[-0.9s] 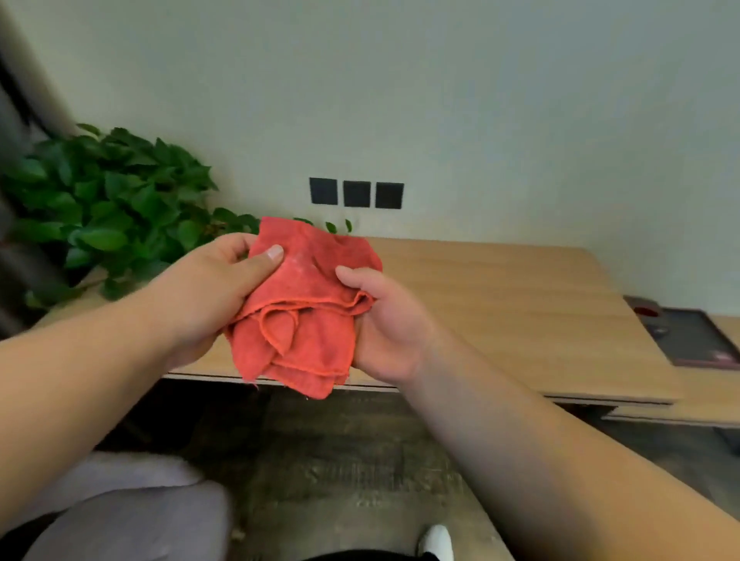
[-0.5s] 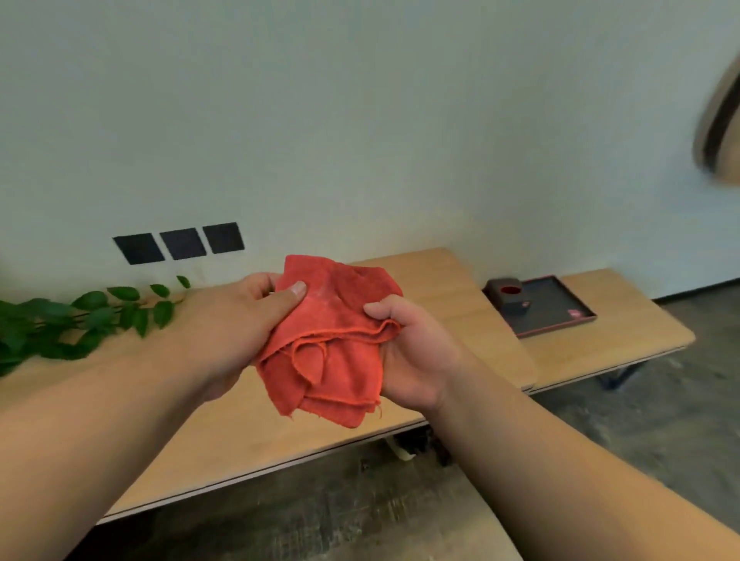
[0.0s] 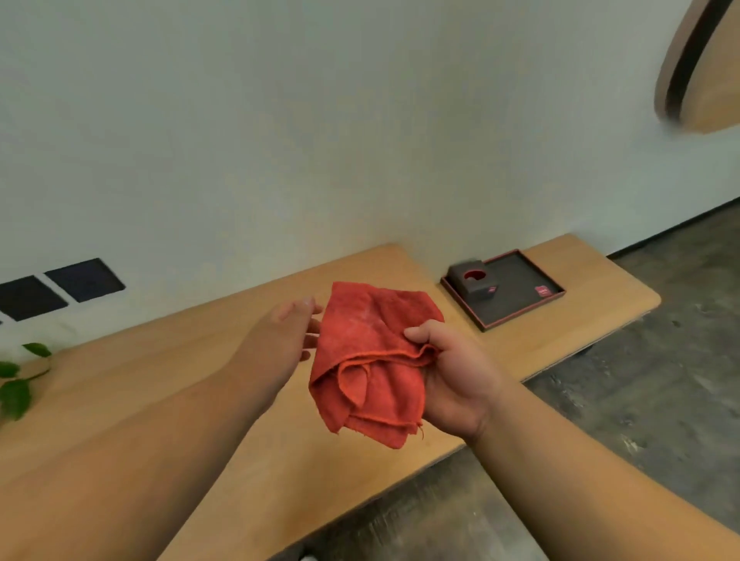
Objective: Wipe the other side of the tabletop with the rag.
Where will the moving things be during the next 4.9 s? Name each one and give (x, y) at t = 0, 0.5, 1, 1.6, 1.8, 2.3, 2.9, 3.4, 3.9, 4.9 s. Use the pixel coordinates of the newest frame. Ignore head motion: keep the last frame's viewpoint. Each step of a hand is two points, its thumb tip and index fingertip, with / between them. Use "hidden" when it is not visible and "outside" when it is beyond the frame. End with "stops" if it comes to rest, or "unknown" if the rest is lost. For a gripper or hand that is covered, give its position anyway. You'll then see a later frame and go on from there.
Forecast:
red rag: (372, 359) (419, 366) (434, 335) (413, 300) (397, 279) (388, 276) (441, 340) (378, 268) (417, 307) (401, 293)
left hand: (308, 294)/(326, 310) (358, 332)/(345, 312) (360, 327)/(343, 307) stops
right hand: (400, 340)/(372, 331) (429, 359)/(421, 351) (415, 362)/(418, 338) (384, 303)/(395, 282) (373, 278)/(382, 260) (364, 276)/(369, 259) (416, 347)/(428, 320) (353, 271)/(365, 251) (392, 311)/(402, 288) (374, 292)/(383, 275)

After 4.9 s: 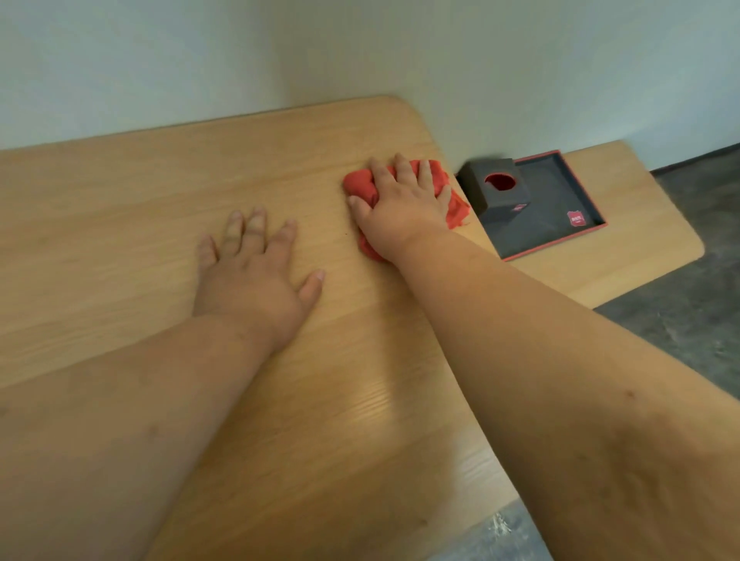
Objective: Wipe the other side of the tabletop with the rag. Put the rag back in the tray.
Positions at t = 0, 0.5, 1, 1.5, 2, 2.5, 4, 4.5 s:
red rag: (402, 204) (462, 294) (529, 438) outside hidden hidden (630, 163) (540, 183)
left hand: (320, 268)/(288, 217) (321, 269)/(288, 217) (349, 362)/(354, 308) unknown
right hand: (352, 194)/(373, 159) (414, 287)/(433, 246) (484, 423)/(487, 379) outside unknown

